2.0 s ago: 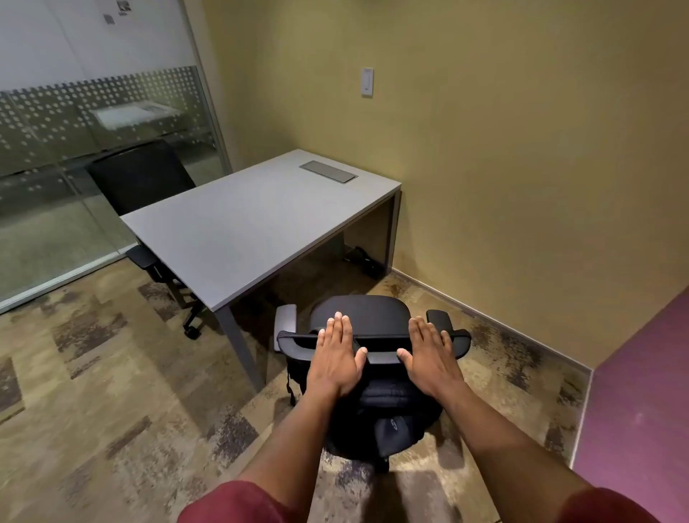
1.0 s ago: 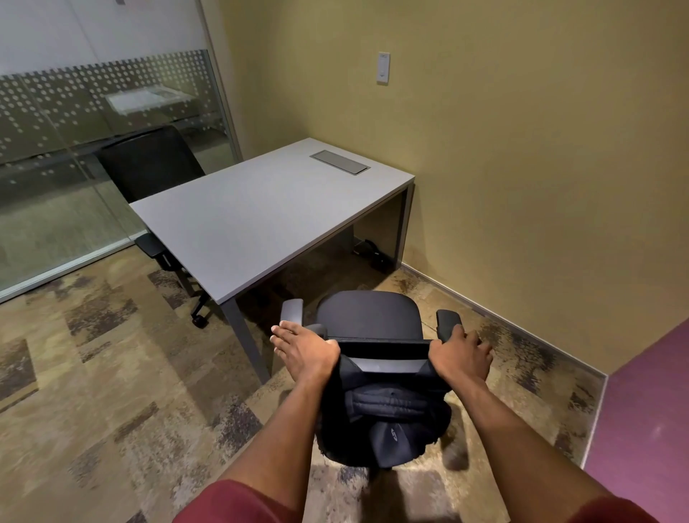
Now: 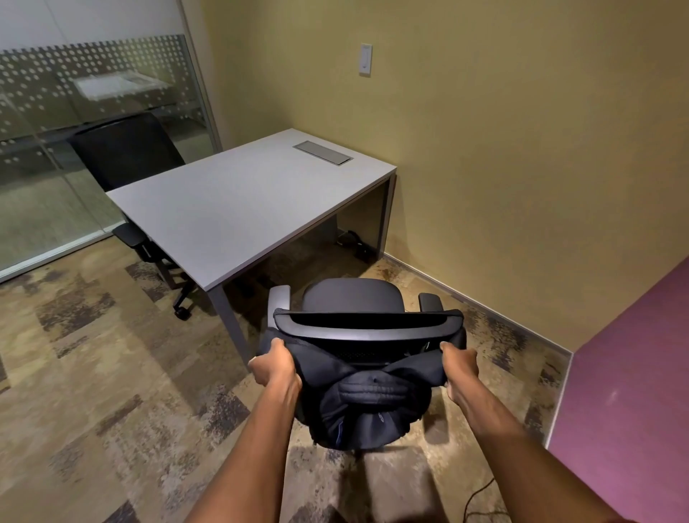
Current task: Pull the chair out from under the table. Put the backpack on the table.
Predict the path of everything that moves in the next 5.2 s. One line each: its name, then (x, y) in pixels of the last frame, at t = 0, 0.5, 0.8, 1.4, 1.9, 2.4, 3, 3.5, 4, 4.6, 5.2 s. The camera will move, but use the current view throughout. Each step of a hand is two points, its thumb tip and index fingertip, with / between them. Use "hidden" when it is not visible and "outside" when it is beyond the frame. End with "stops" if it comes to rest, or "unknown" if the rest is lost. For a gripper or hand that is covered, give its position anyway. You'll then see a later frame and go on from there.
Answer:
black backpack: (366, 399) (397, 438) (457, 442) (545, 399) (577, 318) (550, 251) (526, 203) (516, 175) (490, 159) (442, 135) (381, 100)
left hand: (284, 340)/(272, 351) (356, 361)/(345, 358) (420, 415)/(423, 384) (528, 328)/(542, 318) (560, 264)/(557, 231) (531, 207)/(525, 198) (508, 171)/(504, 165) (497, 150)/(493, 144) (470, 136)/(468, 132) (425, 124)/(418, 115) (369, 82)/(367, 86)
right hand: (441, 347)/(455, 352) (450, 352)/(460, 356) (495, 344)/(515, 354) (566, 371)/(569, 337) (619, 270)/(628, 266) (583, 207)/(597, 202) (549, 169)/(556, 165) (531, 145)/(534, 142) (499, 131)/(500, 129) (445, 107)/(445, 102) (378, 65)/(368, 59)

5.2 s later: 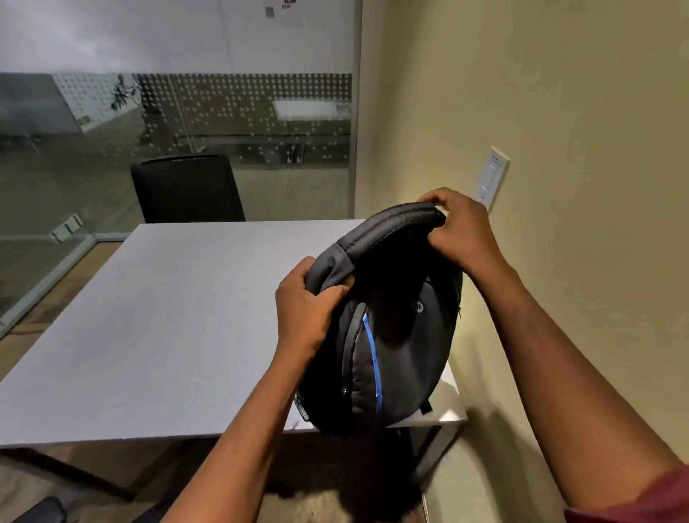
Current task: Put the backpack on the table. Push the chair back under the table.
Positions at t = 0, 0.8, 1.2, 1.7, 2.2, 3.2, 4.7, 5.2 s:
black backpack: (382, 329) (397, 281) (415, 281) (432, 283) (432, 289) (427, 291) (435, 267) (435, 267)
left hand: (347, 279)/(333, 287) (464, 283)/(430, 248) (479, 289)/(454, 249) (442, 299)/(419, 268) (337, 291)/(347, 273) (388, 310)/(378, 295) outside outside
right hand: (436, 231)/(419, 207) (405, 218)/(431, 205) (464, 218)/(464, 209) (461, 229)/(472, 203) (469, 232)/(471, 205) (431, 224)/(442, 195) outside/(275, 488) outside

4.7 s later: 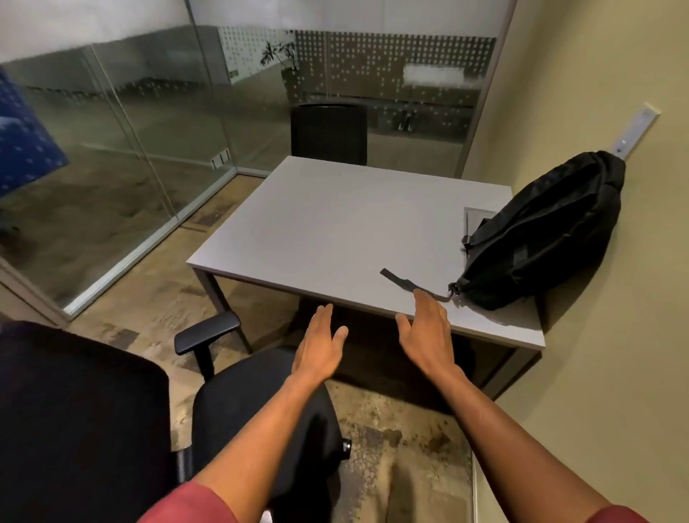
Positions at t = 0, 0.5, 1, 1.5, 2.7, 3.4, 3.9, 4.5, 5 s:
black office chair: (210, 431) (210, 431) (210, 431) (200, 442) (205, 432) (218, 426) (249, 412) (281, 397) (313, 371)
left hand: (339, 326)/(324, 303) (172, 370)/(165, 342) (55, 384)/(54, 356) (18, 363)/(39, 338) outside/(12, 371) outside/(19, 377) (34, 379)/(73, 370) (110, 365)/(139, 355) (191, 323)/(203, 328)
right hand: (397, 315)/(415, 293) (246, 359)/(277, 336) (136, 376)/(174, 352) (62, 383)/(107, 369) outside outside (18, 450)/(78, 455) (132, 416)/(179, 421) (238, 350)/(273, 342)

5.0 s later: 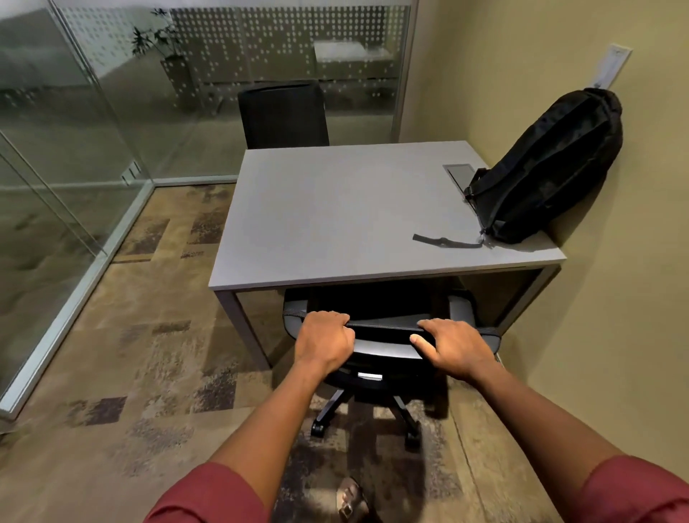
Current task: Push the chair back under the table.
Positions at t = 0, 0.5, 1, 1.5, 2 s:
black office chair: (379, 350) (392, 297) (397, 277) stops
left hand: (343, 326)/(345, 329) (360, 276)/(358, 279) (366, 254)/(364, 254) (362, 249)/(359, 255) (371, 246)/(363, 237)
right hand: (413, 332)/(420, 318) (418, 275)/(421, 268) (419, 250)/(423, 253) (417, 244)/(420, 245) (412, 243)/(417, 241)

